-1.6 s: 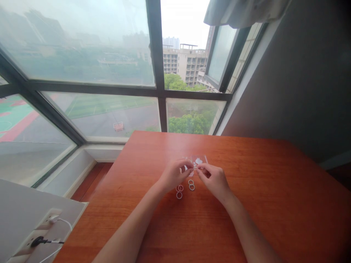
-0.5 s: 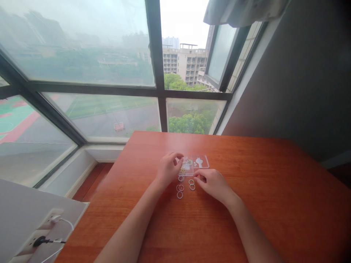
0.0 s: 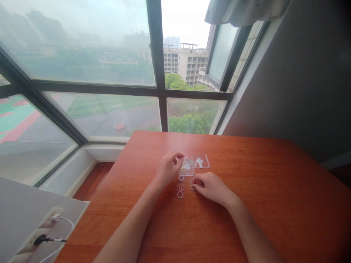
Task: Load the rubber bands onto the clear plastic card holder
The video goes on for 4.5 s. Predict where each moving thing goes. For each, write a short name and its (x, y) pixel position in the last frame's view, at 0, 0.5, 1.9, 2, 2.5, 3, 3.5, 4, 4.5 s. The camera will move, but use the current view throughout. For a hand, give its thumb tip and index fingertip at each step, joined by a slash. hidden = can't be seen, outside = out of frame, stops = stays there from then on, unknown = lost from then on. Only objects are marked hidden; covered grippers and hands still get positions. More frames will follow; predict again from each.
white rubber band: (192, 182) (197, 169) hidden hidden hidden hidden hidden hidden hidden
pale yellow rubber band: (192, 187) (192, 187) (192, 187) (192, 187) (192, 184) (193, 185) (197, 167) (197, 166) hidden
left hand: (182, 160)/(185, 160) (184, 161)/(186, 162) (186, 161)/(188, 158) (185, 161)/(187, 159) (181, 159)/(184, 158) (181, 160)/(184, 159) (194, 167)/(195, 167) (194, 166)/(193, 167) (187, 160)/(188, 159)
right hand: (197, 186)/(194, 186) (200, 170)/(199, 170) (198, 173)/(196, 174) (198, 174)/(196, 176) (197, 183)/(194, 185) (197, 183)/(196, 185) (202, 169)/(201, 169) (201, 169)/(199, 169) (199, 172)/(197, 172)

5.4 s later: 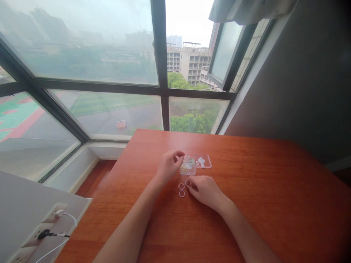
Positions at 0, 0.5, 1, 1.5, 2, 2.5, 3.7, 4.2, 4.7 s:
pink rubber band: (188, 183) (188, 184) (188, 183) (188, 187) (196, 173) (198, 167) hidden hidden hidden
left hand: (183, 158)/(185, 157) (182, 158)/(185, 157) (183, 158)/(185, 158) (183, 158)/(185, 158) (189, 162)/(190, 163) (199, 168)/(199, 169) (179, 157)/(182, 156) (181, 158)/(184, 157) (181, 158)/(184, 158)
right hand: (190, 186)/(188, 187) (194, 183)/(192, 184) (193, 186)/(192, 189) (193, 189)/(190, 193) (198, 174)/(197, 177) (201, 170)/(199, 171) (189, 187)/(187, 188) (190, 188)/(188, 189) (192, 183)/(189, 182)

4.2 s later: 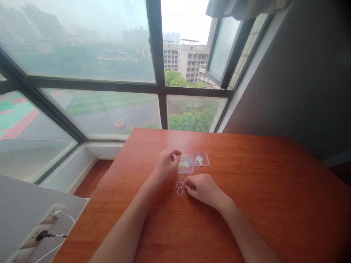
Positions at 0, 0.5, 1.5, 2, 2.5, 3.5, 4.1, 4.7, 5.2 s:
white rubber band: (185, 183) (187, 182) (194, 164) (195, 164) hidden hidden hidden hidden hidden
pale pink rubber band: (179, 185) (179, 185) (179, 185) (179, 185) (179, 185) (190, 179) (197, 164) (194, 163) hidden
pink rubber band: (179, 186) (179, 186) (179, 186) (179, 186) (179, 186) (189, 180) stops
white rubber band: (180, 192) (180, 192) (180, 192) (180, 192) (180, 192) (189, 187) stops
left hand: (178, 157)/(182, 156) (179, 157)/(182, 157) (191, 165)/(192, 166) (192, 167)/(193, 169) (186, 162)/(188, 162) (182, 160)/(185, 159) (183, 160)/(186, 160) (190, 164)/(191, 165) (186, 162)/(188, 162)
right hand: (188, 186)/(186, 188) (190, 182)/(187, 181) (199, 168)/(197, 169) (199, 167)/(198, 167) (198, 168)/(197, 169) (192, 183)/(190, 184) (199, 167)/(198, 167) (199, 167)/(197, 166) (198, 169)/(196, 170)

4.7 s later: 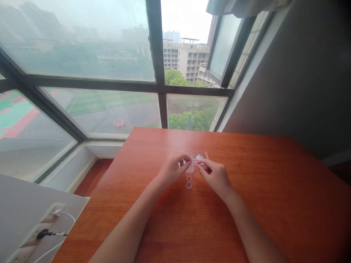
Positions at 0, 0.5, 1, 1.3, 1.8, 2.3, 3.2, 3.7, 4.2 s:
pink rubber band: (189, 179) (189, 179) (190, 178) (192, 181) (193, 182) (193, 175) (195, 166) (195, 166) hidden
right hand: (199, 166)/(197, 165) (198, 168)/(196, 168) (193, 180)/(190, 181) (194, 181)/(193, 183) (197, 178)/(195, 180) (195, 176)/(195, 177) (199, 167)/(198, 168) (199, 167)/(198, 168) (196, 173)/(194, 174)

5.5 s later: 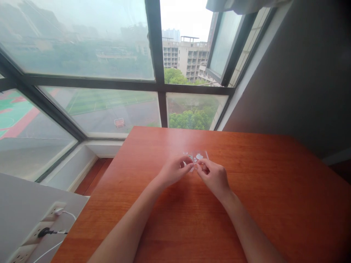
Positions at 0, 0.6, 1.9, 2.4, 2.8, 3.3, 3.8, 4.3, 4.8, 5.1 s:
clear plastic box: (187, 162) (187, 162) (187, 162) (186, 163) (186, 162) (186, 162) (186, 163) (190, 167) stops
clear plastic lid with white label: (201, 156) (201, 156) (201, 158) (201, 164) (202, 164) (204, 159) (191, 159) (192, 162) (192, 165) (192, 165)
left hand: (192, 165)/(193, 168) (193, 167)/(194, 170) (183, 157)/(182, 152) (183, 172)/(182, 152) (184, 171)/(183, 153) (185, 171)/(183, 154) (187, 172)/(185, 157) (191, 176)/(189, 159) (189, 178)/(189, 159) (189, 179)/(190, 160)
right hand: (199, 166)/(198, 167) (198, 166)/(197, 167) (205, 164)/(203, 160) (206, 166)/(207, 170) (209, 163)/(209, 161) (207, 162)/(207, 152) (195, 173)/(191, 163) (195, 172)/(191, 162) (199, 176)/(188, 167) (197, 177)/(189, 164)

